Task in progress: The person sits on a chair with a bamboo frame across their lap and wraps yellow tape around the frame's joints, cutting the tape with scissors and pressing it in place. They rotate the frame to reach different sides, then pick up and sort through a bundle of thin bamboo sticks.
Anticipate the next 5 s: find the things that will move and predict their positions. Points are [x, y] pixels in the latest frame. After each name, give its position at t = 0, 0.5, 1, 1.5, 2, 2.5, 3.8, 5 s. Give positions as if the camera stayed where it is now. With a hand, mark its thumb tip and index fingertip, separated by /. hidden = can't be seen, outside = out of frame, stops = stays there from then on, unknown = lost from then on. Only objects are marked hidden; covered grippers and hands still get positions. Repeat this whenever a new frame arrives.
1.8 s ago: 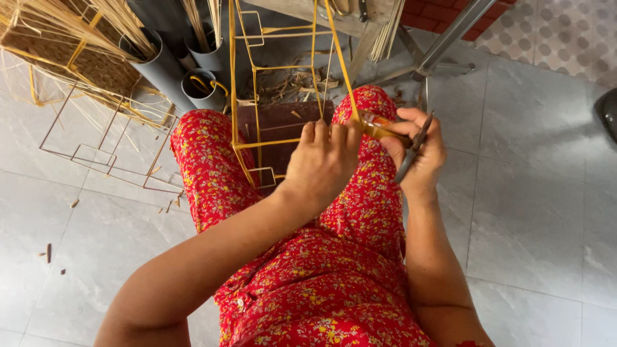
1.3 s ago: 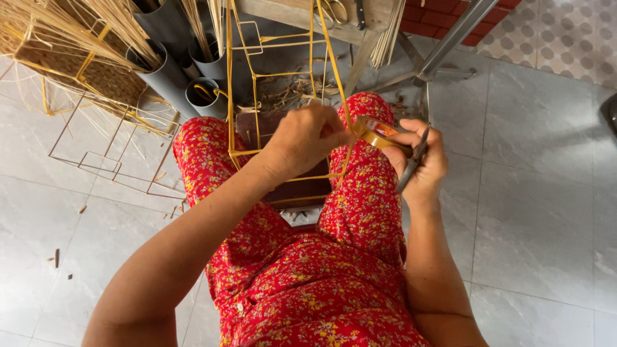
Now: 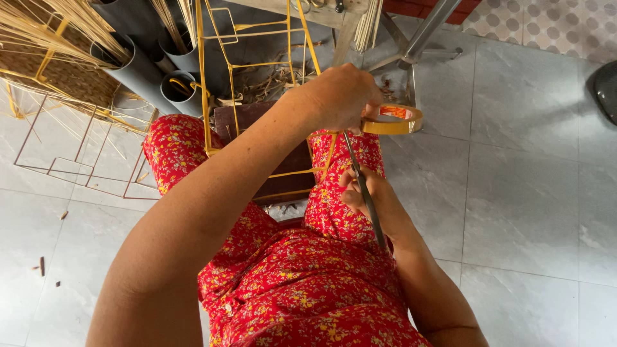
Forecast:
yellow-taped rectangular frame: [265, 87] [259, 95] [255, 82] [252, 74] [248, 93] [254, 92] [249, 86] [255, 91]
roll of yellow tape: [391, 119] [374, 10] [133, 13] [114, 13] [131, 113] [134, 146] [258, 134] [354, 102]
large black-handled scissors: [363, 188] [382, 155] [343, 128] [347, 178] [344, 162] [383, 140] [326, 115] [389, 116]
left hand: [356, 137]/[368, 120] [346, 56]/[350, 38] [164, 30]/[152, 26] [161, 44]/[153, 42] [181, 137]/[169, 128] [186, 191]/[176, 170] [198, 120]/[186, 113] [199, 114]/[188, 102]
right hand: [340, 195]/[343, 187] [357, 155]/[360, 157] [322, 126]/[318, 123] [329, 170]/[346, 136] [327, 164]/[330, 139] [341, 136]/[360, 105] [290, 141]/[287, 105] [359, 119]/[375, 85]

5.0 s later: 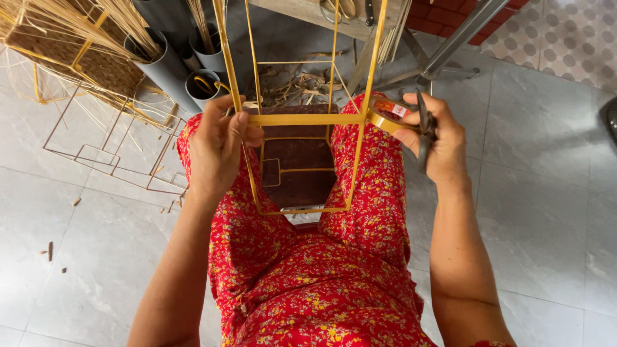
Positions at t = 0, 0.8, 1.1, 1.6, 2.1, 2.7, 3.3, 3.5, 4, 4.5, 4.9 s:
yellow-taped rectangular frame: [299, 96] [301, 85] [309, 85] [307, 93] [262, 94] [290, 52] [282, 63] [276, 61] [277, 56] [275, 68] [282, 78]
roll of yellow tape: [390, 115] [382, 115] [386, 112] [387, 123] [318, 129] [266, 87] [286, 73] [388, 46] [384, 61] [368, 64] [360, 65]
large black-handled scissors: [424, 130] [399, 146] [402, 144] [429, 145] [362, 105] [306, 80] [337, 41] [441, 11] [410, 41] [382, 43] [374, 55]
left hand: [243, 115]/[234, 102] [291, 132]/[311, 106] [357, 125]/[357, 96] [348, 136]/[346, 125] [296, 157]/[276, 168] [231, 92]/[237, 82] [218, 94]/[220, 94] [211, 93]/[212, 97] [212, 85]/[215, 91] [216, 84]/[205, 73] [226, 106]/[225, 96]
right hand: [393, 131]/[413, 100] [372, 142]/[391, 119] [375, 141]/[392, 118] [398, 142]/[411, 118] [338, 139]/[326, 92] [282, 100]/[292, 73] [321, 73]/[311, 44] [394, 41]/[404, 16] [383, 62]/[399, 36] [370, 65]/[380, 40] [364, 73]/[370, 47]

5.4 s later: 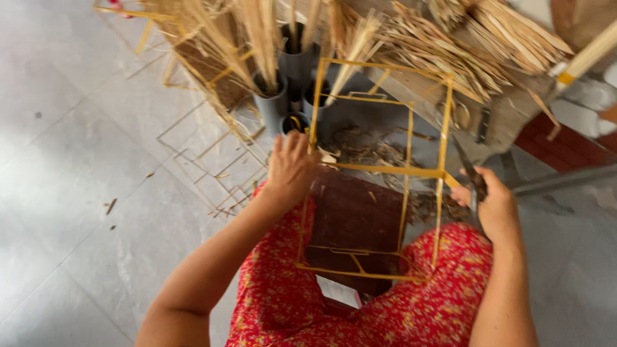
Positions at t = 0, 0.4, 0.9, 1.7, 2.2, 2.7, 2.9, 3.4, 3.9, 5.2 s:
yellow-taped rectangular frame: [374, 169] [371, 164] [368, 167] [409, 176] [469, 205] [416, 180] [402, 179] [389, 191] [388, 188] [405, 187]
roll of yellow tape: [455, 184] [458, 184] [458, 183] [490, 206] [496, 238] [408, 208] [391, 235] [513, 263] [477, 234] [467, 223]
large black-handled scissors: [472, 179] [477, 172] [481, 171] [565, 218] [553, 301] [421, 234] [430, 230] [571, 281] [518, 247] [496, 255]
left hand: [322, 169]/[314, 154] [398, 176]/[403, 166] [434, 179]/[433, 173] [463, 228]/[470, 212] [472, 251]/[450, 240] [360, 204]/[357, 201] [343, 213]/[343, 209] [339, 210]/[335, 207] [342, 211]/[330, 192] [444, 246]/[446, 228]
right hand: [455, 190]/[464, 172] [459, 185]/[472, 170] [462, 183]/[473, 170] [514, 233]/[533, 204] [511, 271]/[554, 255] [401, 241]/[429, 202] [404, 252]/[427, 206] [514, 275]/[559, 245] [478, 245]/[515, 224] [463, 247]/[489, 231]

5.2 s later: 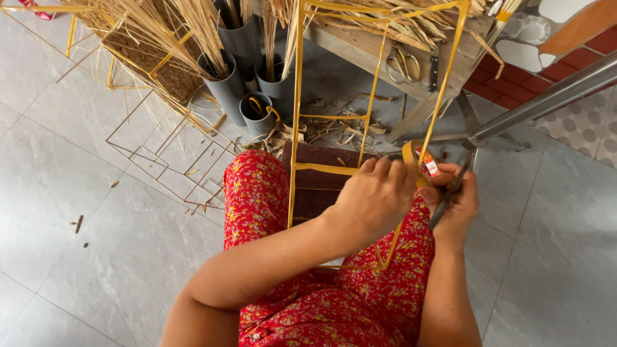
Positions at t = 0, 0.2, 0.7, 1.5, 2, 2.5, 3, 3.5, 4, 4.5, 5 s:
yellow-taped rectangular frame: [357, 140] [358, 142] [349, 139] [338, 132] [338, 133] [339, 133] [340, 133] [341, 133] [357, 144] [376, 124] [388, 119]
roll of yellow tape: [422, 165] [421, 164] [424, 167] [450, 181] [453, 180] [456, 181] [497, 175] [319, 102] [334, 147] [340, 161] [287, 178]
large black-handled scissors: [451, 190] [450, 189] [463, 193] [485, 206] [419, 254] [419, 227] [427, 222] [414, 169] [424, 183] [427, 197] [416, 229]
left hand: [400, 188]/[400, 171] [403, 186]/[399, 179] [399, 181]/[388, 175] [431, 172]/[431, 166] [426, 164]/[429, 163] [422, 165]/[433, 170] [462, 175]/[475, 166] [342, 153]/[335, 134] [343, 184]/[337, 174] [343, 202]/[343, 185] [313, 210]/[304, 197]
right hand: [421, 188]/[443, 169] [420, 187]/[442, 170] [430, 189]/[452, 170] [449, 193]/[494, 179] [398, 267]/[400, 251] [398, 229]/[398, 215] [407, 209]/[402, 206] [396, 163]/[416, 147] [397, 176]/[397, 166] [396, 188]/[417, 160] [384, 225]/[393, 206]

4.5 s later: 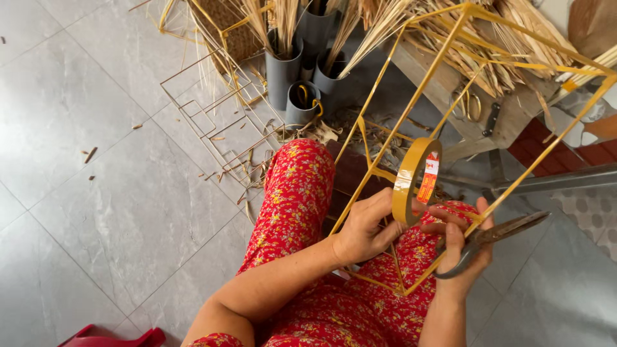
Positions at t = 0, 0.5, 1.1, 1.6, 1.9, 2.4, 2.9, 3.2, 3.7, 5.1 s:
yellow-taped rectangular frame: [448, 154] [451, 152] [419, 161] [437, 156] [472, 156] [470, 150] [471, 137] [466, 133] [473, 128] [475, 138]
roll of yellow tape: [417, 181] [361, 181] [308, 150] [316, 149] [323, 150] [332, 161] [300, 140] [156, 154] [178, 145] [50, 219]
large black-handled scissors: [482, 239] [454, 265] [439, 273] [461, 273] [480, 266] [482, 263] [525, 301] [508, 288] [487, 271] [512, 275]
bare thin rectangular frame: [222, 118] [222, 118] [222, 118] [222, 118] [222, 118] [222, 118] [222, 118] [222, 118] [218, 108] [253, 219]
left hand: [406, 221]/[417, 205] [376, 220]/[374, 205] [330, 182]/[325, 164] [338, 184]/[333, 165] [343, 186]/[338, 165] [347, 203]/[344, 179] [317, 183]/[314, 167] [191, 155]/[174, 148] [197, 136]/[182, 132] [146, 236]/[113, 219]
right hand: [454, 222]/[479, 200] [421, 252]/[436, 236] [413, 259]/[425, 244] [429, 263]/[444, 247] [445, 254]/[465, 238] [464, 246]/[473, 231] [508, 279]/[519, 273] [478, 263]/[486, 260] [449, 254]/[458, 252] [462, 260]/[485, 236]

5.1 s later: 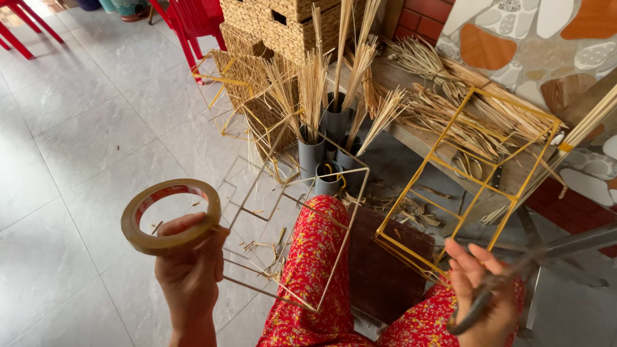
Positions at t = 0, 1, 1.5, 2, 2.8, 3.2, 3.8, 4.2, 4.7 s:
roll of yellow tape: [172, 216] hidden hidden hidden [348, 178] [340, 173] [342, 176] [341, 182] [409, 265]
large black-handled scissors: [501, 281] [472, 249] outside outside outside outside outside outside [479, 254]
bare thin rectangular frame: [284, 227] [319, 212] [571, 236] outside outside outside outside stops
right hand: [456, 271]/[473, 250] [440, 244]/[435, 235] outside outside outside outside outside outside [457, 256]/[455, 231]

